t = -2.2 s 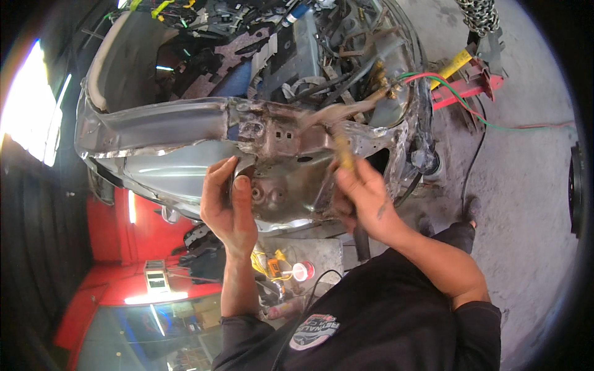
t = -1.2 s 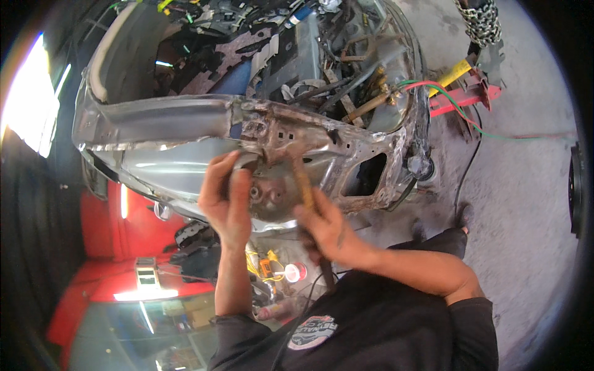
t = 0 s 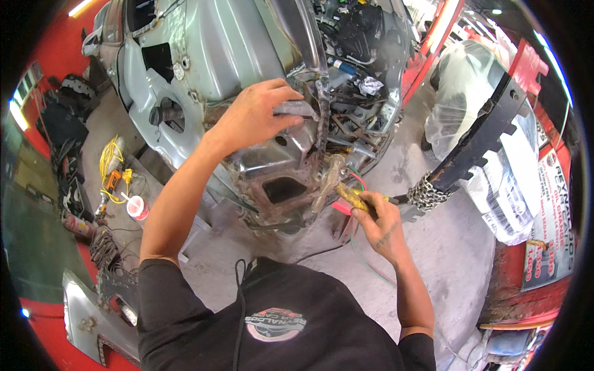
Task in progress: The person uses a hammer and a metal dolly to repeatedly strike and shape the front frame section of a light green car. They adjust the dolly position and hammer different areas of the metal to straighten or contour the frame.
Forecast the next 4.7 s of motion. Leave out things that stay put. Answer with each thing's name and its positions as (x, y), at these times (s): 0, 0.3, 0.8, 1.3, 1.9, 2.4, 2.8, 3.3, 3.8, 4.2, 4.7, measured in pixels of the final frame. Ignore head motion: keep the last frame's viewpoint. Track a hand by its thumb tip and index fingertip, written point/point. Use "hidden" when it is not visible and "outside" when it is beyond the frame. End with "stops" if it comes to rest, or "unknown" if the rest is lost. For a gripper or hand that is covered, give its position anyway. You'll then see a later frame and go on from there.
body hammer with yellow handle: (351, 196) (341, 202) (349, 194) (359, 168) (361, 184) (364, 159) (358, 152) (353, 140) (349, 165) (355, 180) (363, 195)
metal dolly block: (293, 109) (298, 94) (314, 101) (316, 102) (322, 96) stops
left hand: (295, 120)/(299, 95) (305, 105)/(301, 87) (316, 112)/(324, 90) (323, 104)/(325, 86) (337, 99)/(331, 86) (338, 102)/(330, 91) stops
right hand: (357, 214)/(361, 201) (351, 216)/(355, 201) (360, 207)/(366, 196) (378, 180)/(375, 163) (380, 180)/(363, 168) (387, 166)/(371, 152) (378, 167)/(365, 154) (375, 161)/(363, 144) (370, 165)/(357, 152) (373, 181)/(362, 168) (375, 178)/(362, 165)

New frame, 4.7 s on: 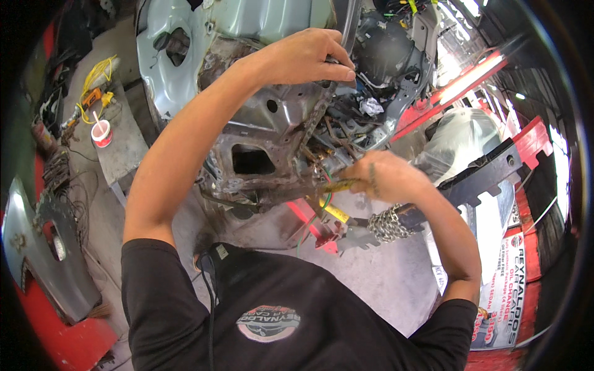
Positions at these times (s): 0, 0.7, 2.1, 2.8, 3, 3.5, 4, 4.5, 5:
body hammer with yellow handle: (336, 186) (327, 156) (334, 117) (319, 182) (330, 124) (316, 148) (318, 178) (327, 130) (328, 121)
metal dolly block: (336, 64) (337, 66) (328, 59) (332, 63) (334, 65) (329, 63) (331, 63) (322, 61) (324, 62)
left hand: (350, 78)/(347, 65) (351, 80)/(349, 67) (340, 74)/(339, 62) (341, 73)/(340, 61) (342, 75)/(342, 63) (338, 74)/(339, 61) (339, 73)/(341, 62) (331, 69)/(335, 59) (333, 71)/(335, 61)
right hand: (355, 172)/(346, 155) (349, 170)/(338, 155) (347, 151)/(345, 142) (333, 177)/(332, 168) (346, 145)/(343, 135) (335, 162)/(334, 154) (335, 173)/(337, 169) (340, 151)/(344, 147) (343, 139)/(342, 130)

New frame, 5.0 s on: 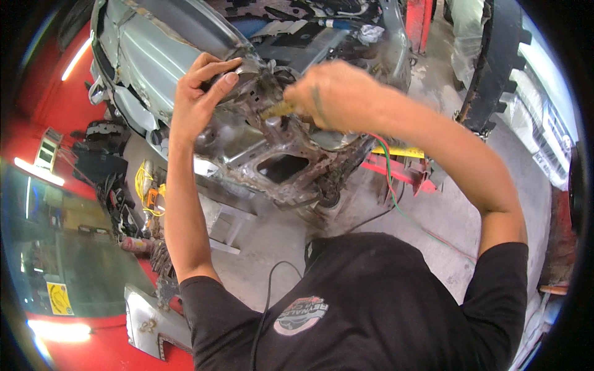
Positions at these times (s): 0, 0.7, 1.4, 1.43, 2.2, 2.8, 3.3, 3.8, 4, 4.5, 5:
body hammer with yellow handle: (280, 109) (308, 138) (314, 158) (319, 162) (314, 150) (284, 102) (288, 115) (308, 156) (286, 100) (308, 144) (302, 136)
metal dolly block: (227, 77) (228, 77) (229, 76) (227, 78) (229, 74) (228, 71) (231, 76) (231, 74) (222, 69) (202, 78) (218, 79)
left hand: (237, 77)/(239, 64) (239, 74)/(239, 61) (236, 75)/(238, 62) (235, 76)/(237, 63) (239, 74)/(240, 62) (237, 73)/(239, 61) (235, 73)/(239, 60) (239, 74)/(242, 62) (232, 72)/(237, 61) (200, 73)/(204, 59) (224, 78)/(226, 65)
right hand: (307, 112)/(302, 105) (318, 127)/(320, 119) (329, 142)/(327, 136) (328, 141)/(327, 135) (330, 138)/(332, 132) (319, 118)/(318, 111) (313, 114)/(313, 108) (325, 144)/(327, 135) (308, 107)/(310, 99) (339, 146)/(339, 139) (326, 135)/(325, 126)

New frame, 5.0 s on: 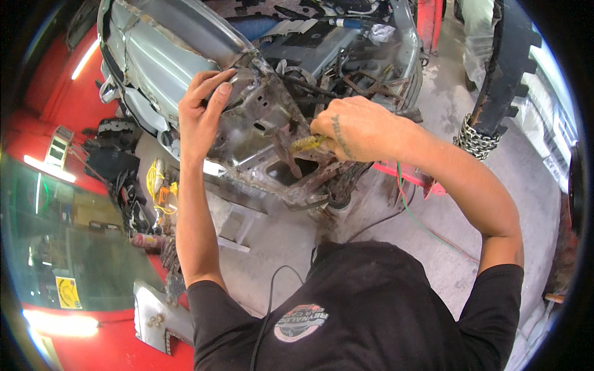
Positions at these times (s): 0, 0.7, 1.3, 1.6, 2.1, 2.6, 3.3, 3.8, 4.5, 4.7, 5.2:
body hammer with yellow handle: (308, 143) (298, 116) (325, 171) (301, 137) (309, 158) (322, 171) (311, 161) (320, 174) (311, 169) (293, 110) (294, 139)
metal dolly block: (223, 86) (235, 82) (243, 78) (242, 81) (243, 79) (242, 80) (243, 79) (242, 78) stops
left hand: (229, 85)/(231, 72) (240, 80)/(241, 67) (249, 81)/(249, 67) (250, 80)/(251, 67) (252, 80)/(251, 67) (251, 80)/(250, 67) (252, 79)/(251, 67) (251, 80)/(250, 66) stops
right hand: (332, 143)/(331, 134) (327, 123)/(323, 115) (343, 158)/(337, 152) (320, 143)/(320, 135) (332, 152)/(326, 145) (339, 154)/(337, 147) (340, 151)/(334, 145) (336, 155)/(333, 151) (330, 152)/(330, 145) (322, 124)/(318, 116) (326, 141)/(327, 134)

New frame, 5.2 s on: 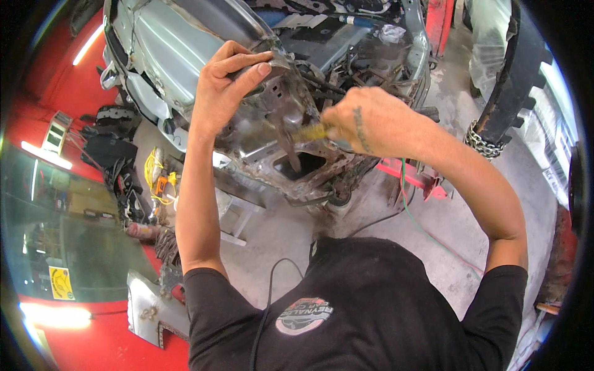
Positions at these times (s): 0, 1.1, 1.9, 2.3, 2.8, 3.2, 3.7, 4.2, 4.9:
body hammer with yellow handle: (312, 133) (354, 213) (368, 164) (343, 112) (322, 91) (332, 84) (335, 73) (341, 73) (311, 95)
metal dolly block: (258, 68) (182, 131) (232, 110) (247, 108) (239, 108) (236, 109) (237, 106) (241, 104) (243, 101)
left hand: (269, 69)/(268, 56) (157, 128)/(173, 110) (250, 126)/(229, 98) (256, 122)/(245, 89) (255, 119)/(241, 90) (259, 117)/(240, 94) (259, 112)/(241, 89) (260, 110)/(244, 89) (262, 106)/(244, 86)
right hand: (345, 138)/(346, 131) (365, 222)/(362, 215) (376, 172)/(359, 171) (349, 121)/(337, 111) (328, 94)/(317, 90) (328, 100)/(320, 85) (335, 85)/(328, 72) (331, 91)/(326, 80) (318, 102)/(312, 92)

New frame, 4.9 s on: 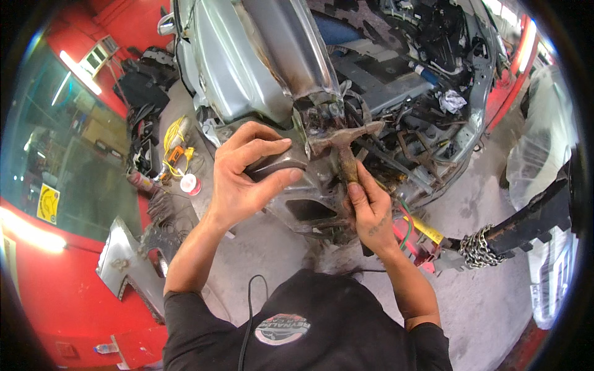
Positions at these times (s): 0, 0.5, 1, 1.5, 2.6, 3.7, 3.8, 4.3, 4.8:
body hammer with yellow handle: (349, 168) (350, 164) (367, 152) (378, 140) (350, 152) (356, 180) (357, 179) (356, 181) (354, 186)
metal dolly block: (278, 161) (275, 162) (272, 159) (270, 159) (266, 158) (273, 154) (271, 154) (241, 191) (265, 199)
left hand: (295, 176)/(286, 145) (292, 176)/(284, 146) (293, 173)/(280, 144) (290, 172)/(278, 143) (286, 167)/(273, 142) (288, 170)/(275, 135) (282, 168)/(266, 137) (221, 179)/(239, 171) (248, 192)/(262, 180)
right hand: (353, 183)/(352, 162) (355, 177)/(356, 154) (369, 168)/(366, 148) (373, 159)/(369, 136) (355, 170)/(350, 148) (355, 197)/(356, 172) (356, 196)/(357, 172) (355, 197)/(356, 176) (353, 204)/(354, 183)

